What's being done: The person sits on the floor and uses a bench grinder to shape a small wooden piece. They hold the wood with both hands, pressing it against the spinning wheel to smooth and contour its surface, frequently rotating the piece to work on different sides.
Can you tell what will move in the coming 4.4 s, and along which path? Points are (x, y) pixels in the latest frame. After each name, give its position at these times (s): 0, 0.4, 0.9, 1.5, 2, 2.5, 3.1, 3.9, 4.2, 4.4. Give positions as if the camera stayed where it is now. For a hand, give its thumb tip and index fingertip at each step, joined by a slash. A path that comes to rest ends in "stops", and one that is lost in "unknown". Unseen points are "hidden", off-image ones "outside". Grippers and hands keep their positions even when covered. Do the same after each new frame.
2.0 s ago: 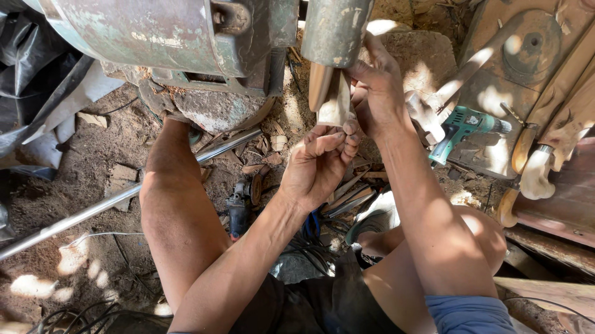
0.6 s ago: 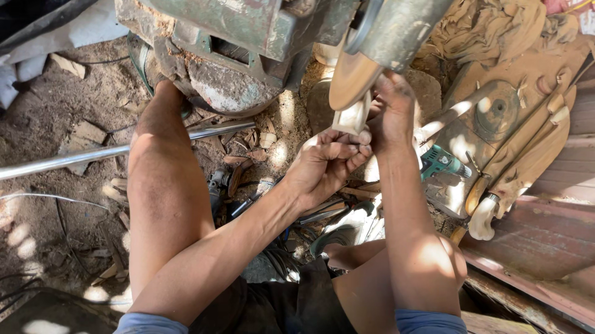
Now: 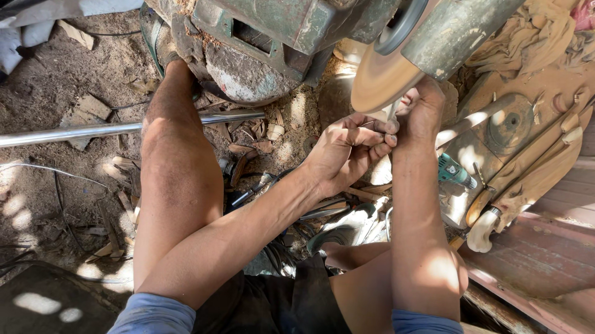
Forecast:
curved pale wooden handle: (390, 108) (394, 105) (443, 119) (455, 147) (451, 151) (378, 162) (353, 158) (360, 160) (365, 165) (372, 166)
left hand: (378, 137)/(386, 125) (377, 131)/(388, 125) (379, 171)/(396, 139) (392, 176)/(394, 147) (389, 180)/(388, 149) (349, 141)/(349, 132) (343, 141)/(351, 139) (342, 144)/(370, 149) (347, 151)/(367, 150) (355, 154)/(370, 147)
right hand: (422, 66)/(400, 66) (417, 72)/(401, 66) (467, 131)/(454, 91) (484, 172)/(490, 106) (484, 171)/(482, 114) (433, 174)/(432, 156) (404, 168)/(391, 159) (390, 169)/(383, 160) (392, 167)/(380, 158) (396, 162)/(383, 137)

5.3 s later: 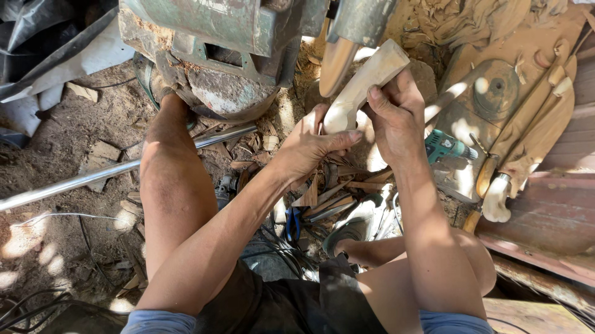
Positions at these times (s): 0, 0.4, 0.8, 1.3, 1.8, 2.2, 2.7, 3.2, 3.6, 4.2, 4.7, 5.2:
curved pale wooden handle: (359, 88) (353, 84) (347, 84) (346, 89) (339, 97) (331, 104) (346, 115) (350, 94) (354, 82) (341, 92) (346, 108) (355, 85)
left hand: (358, 138)/(347, 106) (351, 122)/(344, 105) (344, 118)/(341, 105) (337, 119)/(336, 109) (331, 127)/(330, 115) (324, 138)/(324, 125) (352, 169)/(320, 130) (360, 144)/(343, 119) (357, 116)/(348, 106) (344, 133)/(339, 123) (349, 156)/(335, 137) (344, 123)/(337, 110)
right hand: (373, 88)/(377, 59) (365, 74)/(365, 53) (357, 74)/(361, 56) (353, 80)/(359, 67) (347, 87)/(352, 73) (339, 99)/(343, 80) (369, 115)/(354, 85) (369, 93)/(368, 63) (365, 74)/(364, 52) (350, 91)/(343, 71) (352, 112)/(352, 85) (363, 89)/(372, 59)

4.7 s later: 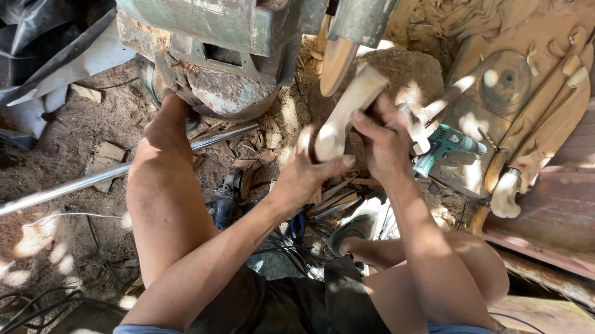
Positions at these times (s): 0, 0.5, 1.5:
curved pale wooden handle: (348, 111) (357, 87) (351, 90)
left hand: (351, 162)/(337, 141) (346, 128)/(339, 114) (331, 112)/(326, 103)
right hand: (355, 116)/(354, 87) (365, 92)/(375, 59) (356, 94)/(374, 69)

